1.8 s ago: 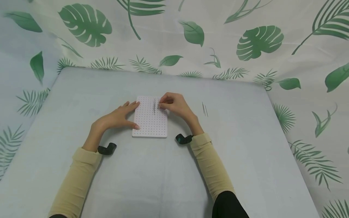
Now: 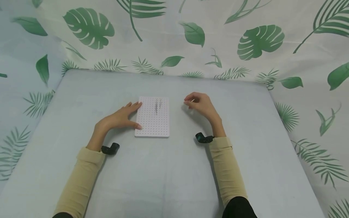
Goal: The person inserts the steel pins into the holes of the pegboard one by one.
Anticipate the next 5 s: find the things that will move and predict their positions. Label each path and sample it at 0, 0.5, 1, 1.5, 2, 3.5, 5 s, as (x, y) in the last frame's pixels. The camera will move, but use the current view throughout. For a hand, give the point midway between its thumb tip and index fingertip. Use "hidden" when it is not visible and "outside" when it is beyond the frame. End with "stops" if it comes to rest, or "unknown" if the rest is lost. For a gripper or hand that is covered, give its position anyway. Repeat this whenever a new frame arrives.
steel pin: (205, 109) (205, 109) (205, 109) (205, 109) (206, 107) (208, 103) (194, 103)
right hand: (191, 102) (203, 100) (210, 101) (212, 104) (210, 107) (214, 103) (201, 99)

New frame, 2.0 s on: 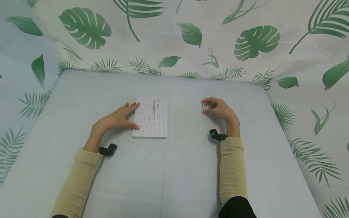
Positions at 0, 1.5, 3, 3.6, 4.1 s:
steel pin: (204, 107) (205, 103) (192, 103) (184, 102) (174, 104)
right hand: (208, 107) (211, 103) (198, 99) (190, 99) (181, 101)

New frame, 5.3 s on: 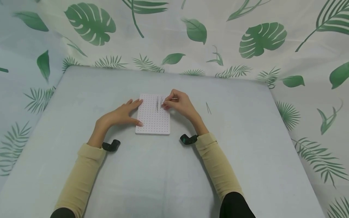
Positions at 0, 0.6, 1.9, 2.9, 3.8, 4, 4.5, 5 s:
right hand: (172, 102) (171, 103) (173, 107) (197, 105) (214, 107) stops

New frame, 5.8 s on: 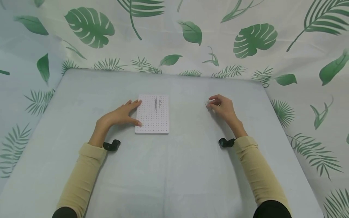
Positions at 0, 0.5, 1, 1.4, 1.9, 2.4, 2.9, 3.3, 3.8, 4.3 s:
steel pin: (207, 103) (205, 101) (197, 101) (188, 104) (179, 106) (173, 106) (167, 106) (163, 107) stops
right hand: (215, 102) (212, 100) (203, 99) (195, 102) (187, 103) (181, 104) (175, 104) (171, 106) (169, 106) (168, 107)

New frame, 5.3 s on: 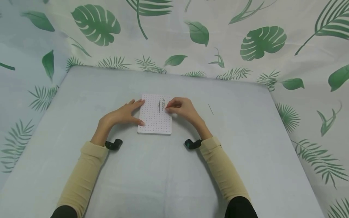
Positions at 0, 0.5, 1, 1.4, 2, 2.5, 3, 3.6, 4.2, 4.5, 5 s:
right hand: (173, 109) (180, 108) (189, 104) (195, 104) (206, 102) (215, 103) (218, 107) stops

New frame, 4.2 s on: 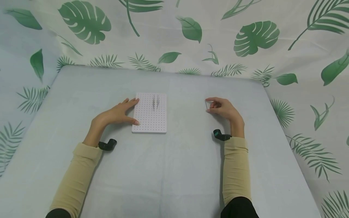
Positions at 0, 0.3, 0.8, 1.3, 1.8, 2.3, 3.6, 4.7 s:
steel pin: (206, 105) (207, 105) (207, 105) (207, 105) (208, 105) (207, 103) (197, 102) (180, 102)
right hand: (212, 106) (212, 106) (212, 106) (212, 106) (213, 106) (214, 103) (203, 101) (190, 98)

